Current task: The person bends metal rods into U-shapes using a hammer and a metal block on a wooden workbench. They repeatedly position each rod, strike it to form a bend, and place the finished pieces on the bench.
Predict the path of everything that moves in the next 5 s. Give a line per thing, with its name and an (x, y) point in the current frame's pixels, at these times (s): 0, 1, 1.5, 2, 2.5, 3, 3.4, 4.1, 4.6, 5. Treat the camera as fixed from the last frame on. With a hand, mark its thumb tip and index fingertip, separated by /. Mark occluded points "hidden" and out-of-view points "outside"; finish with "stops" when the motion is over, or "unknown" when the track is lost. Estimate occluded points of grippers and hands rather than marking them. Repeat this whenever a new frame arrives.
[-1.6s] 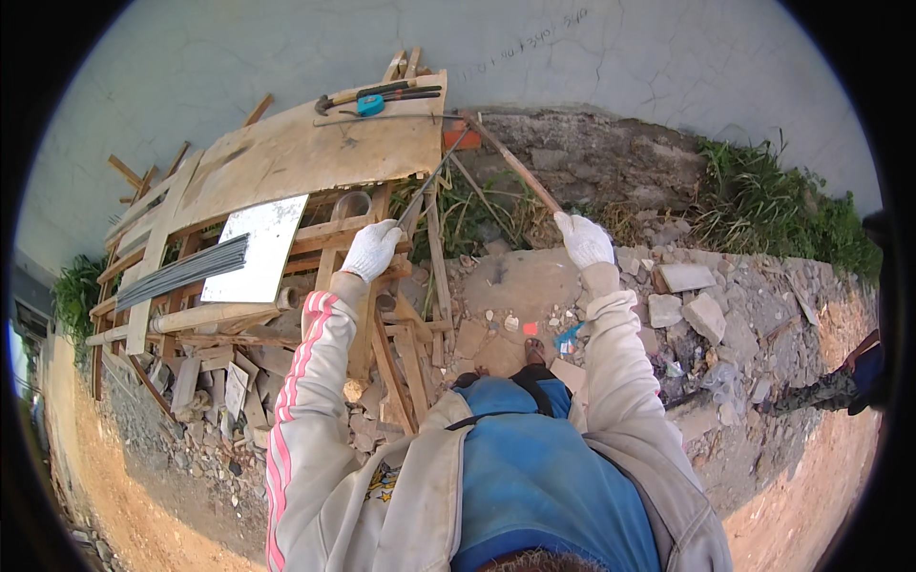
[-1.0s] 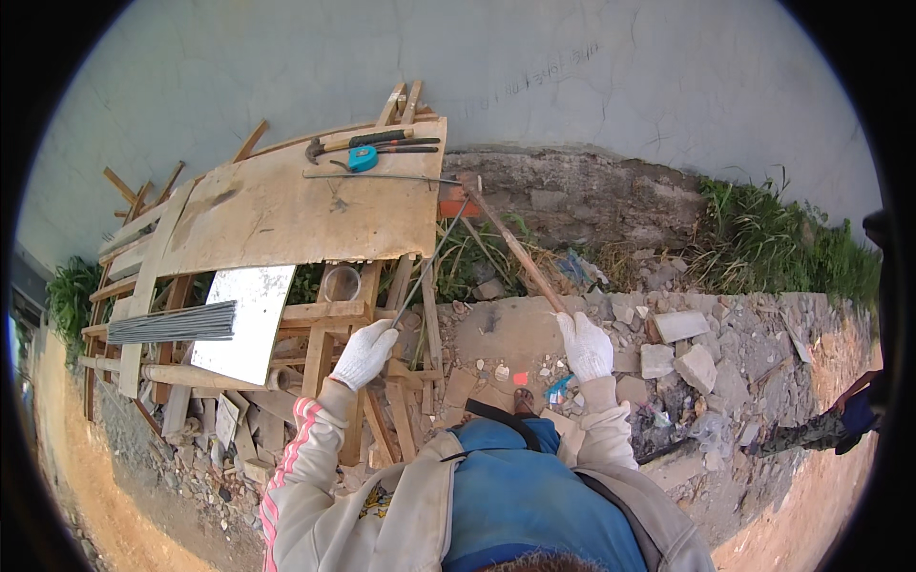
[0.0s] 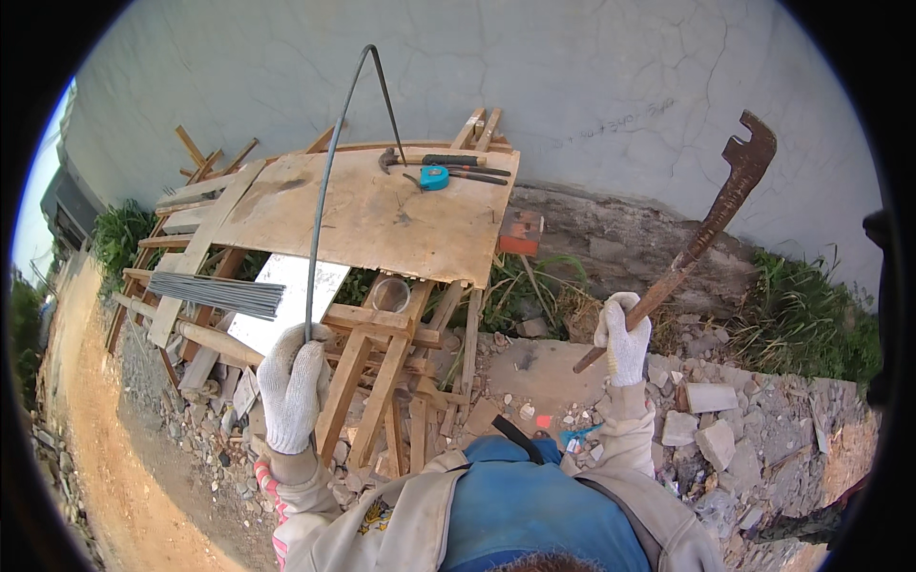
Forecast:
thin bent steel rod: (361, 63) (509, 201) (514, 218) (510, 218) (500, 221) stops
rusty rebar bending wrench: (678, 272) (605, 208) (575, 211) (576, 208) (566, 207) (614, 206) (599, 237) (593, 226) (596, 227) (610, 253)
left hand: (317, 346)/(325, 335) (418, 364)/(413, 354) (450, 350)/(443, 346) (426, 337)/(415, 337) (489, 233)/(480, 231) stops
right hand: (608, 302)/(606, 307) (610, 263)/(615, 268) (600, 250)/(609, 256) (600, 261)/(604, 265) (590, 258)/(595, 263) (644, 246)/(657, 246) (637, 241)/(650, 235) (621, 212)/(629, 205) (619, 211)/(632, 211) (642, 258)/(652, 259)

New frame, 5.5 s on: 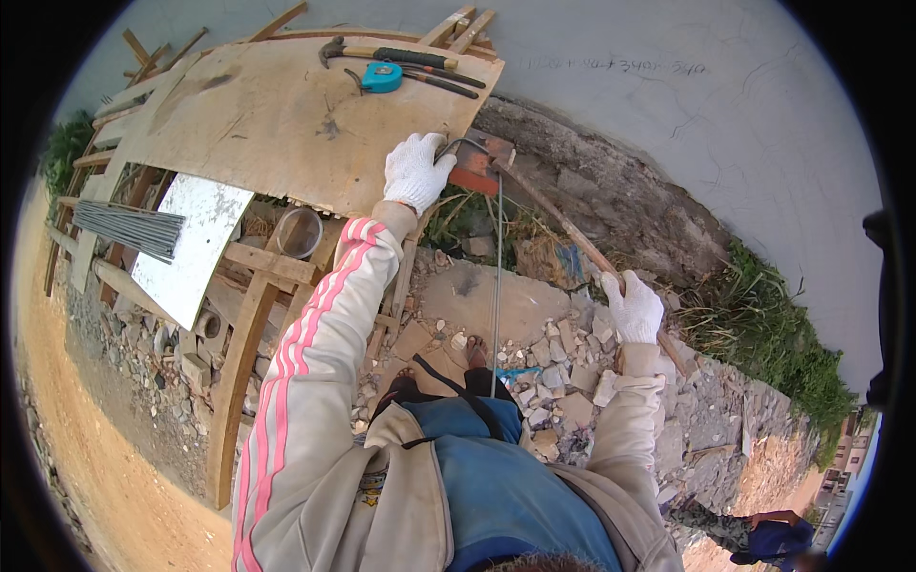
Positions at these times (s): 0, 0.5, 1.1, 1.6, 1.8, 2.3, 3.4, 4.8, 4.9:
thin bent steel rod: (472, 143) (478, 143) (472, 147) (476, 147) (472, 148) (471, 150) (472, 44) (348, 100) (340, 102)
rusty rebar bending wrench: (584, 245) (575, 264) (558, 272) (559, 272) (548, 275) (542, 287) (523, 258) (485, 117) (481, 116)
left hand: (451, 157)/(440, 145) (477, 262)/(473, 232) (429, 286)/(426, 299) (430, 285)/(428, 295) (420, 275)/(419, 284) (412, 268)/(407, 270) (415, 247)/(434, 258) (410, 135)/(387, 131) (402, 125)/(372, 116)
right hand: (604, 277)/(621, 292) (584, 295)/(601, 315) (568, 321)/(579, 335) (572, 323)/(586, 341) (558, 326)/(570, 344) (546, 324)/(560, 344) (458, 309)/(455, 298) (506, 172)/(513, 178) (500, 170)/(508, 176)

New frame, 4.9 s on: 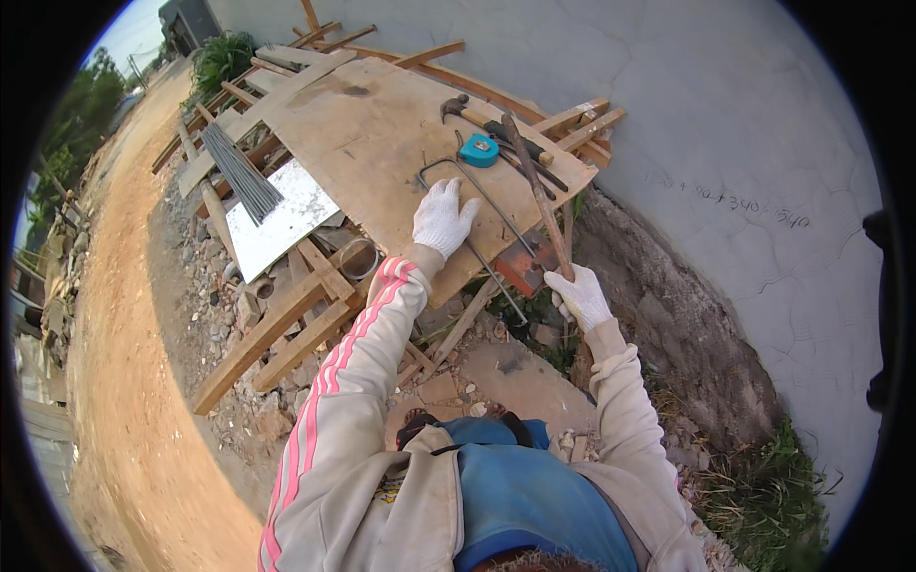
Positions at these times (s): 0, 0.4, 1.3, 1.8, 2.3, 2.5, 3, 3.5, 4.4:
rusty rebar bending wrench: (550, 219) (562, 223) (639, 305) (638, 295) (638, 300) (637, 298) (636, 307) (623, 358) (582, 387)
left hand: (478, 203)/(458, 184) (493, 200)/(462, 166) (493, 208)/(456, 166) (490, 208)/(454, 163) (490, 207)/(453, 161) (491, 207)/(454, 160) (494, 205)/(455, 159) (498, 206)/(457, 160) (508, 207)/(464, 161)
right hand: (548, 276)/(555, 284) (565, 282)/(575, 291) (667, 321)/(685, 319) (668, 303)/(680, 298) (665, 304)/(679, 305) (665, 302)/(678, 302) (665, 322)/(676, 322) (641, 391)/(651, 396) (572, 431)/(588, 443)

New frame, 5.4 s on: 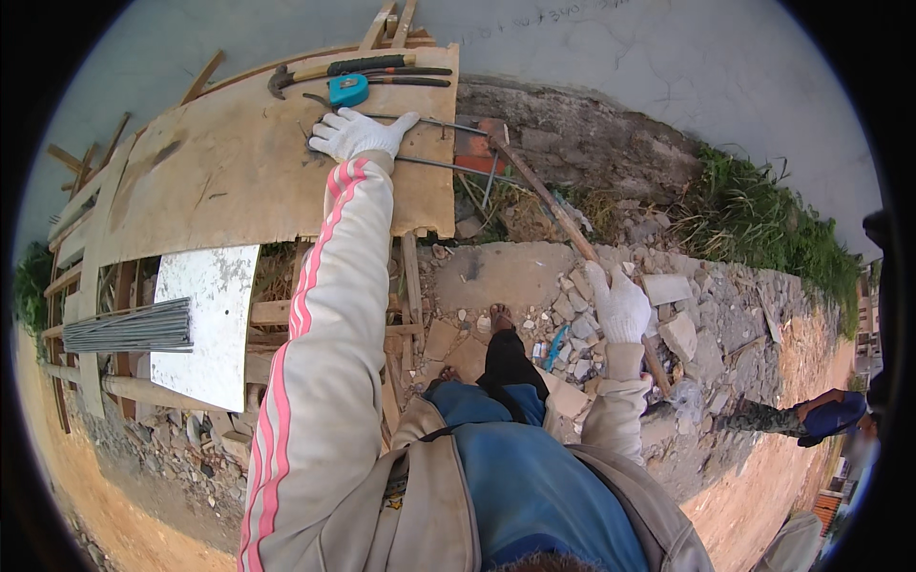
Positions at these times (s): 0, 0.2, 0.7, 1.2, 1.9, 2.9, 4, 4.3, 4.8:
rusty rebar bending wrench: (575, 236) (575, 244) (580, 230) (549, 189) (535, 144) (512, 127) (576, 154) (569, 144) (556, 125)
left hand: (414, 120)/(336, 114) (415, 121)/(337, 114) (408, 122)/(335, 115) (396, 129)/(331, 118) (389, 119)/(370, 108) (399, 134)/(350, 128) (420, 129)/(348, 127) (416, 131)/(341, 128) (413, 134)/(339, 127)
right hand: (590, 266)/(608, 285) (585, 273)/(603, 291) (599, 268)/(619, 278) (550, 218)/(557, 218) (521, 164)/(522, 173) (503, 146)/(506, 148) (590, 168)/(591, 170) (588, 151)/(597, 152) (564, 128)/(570, 120)

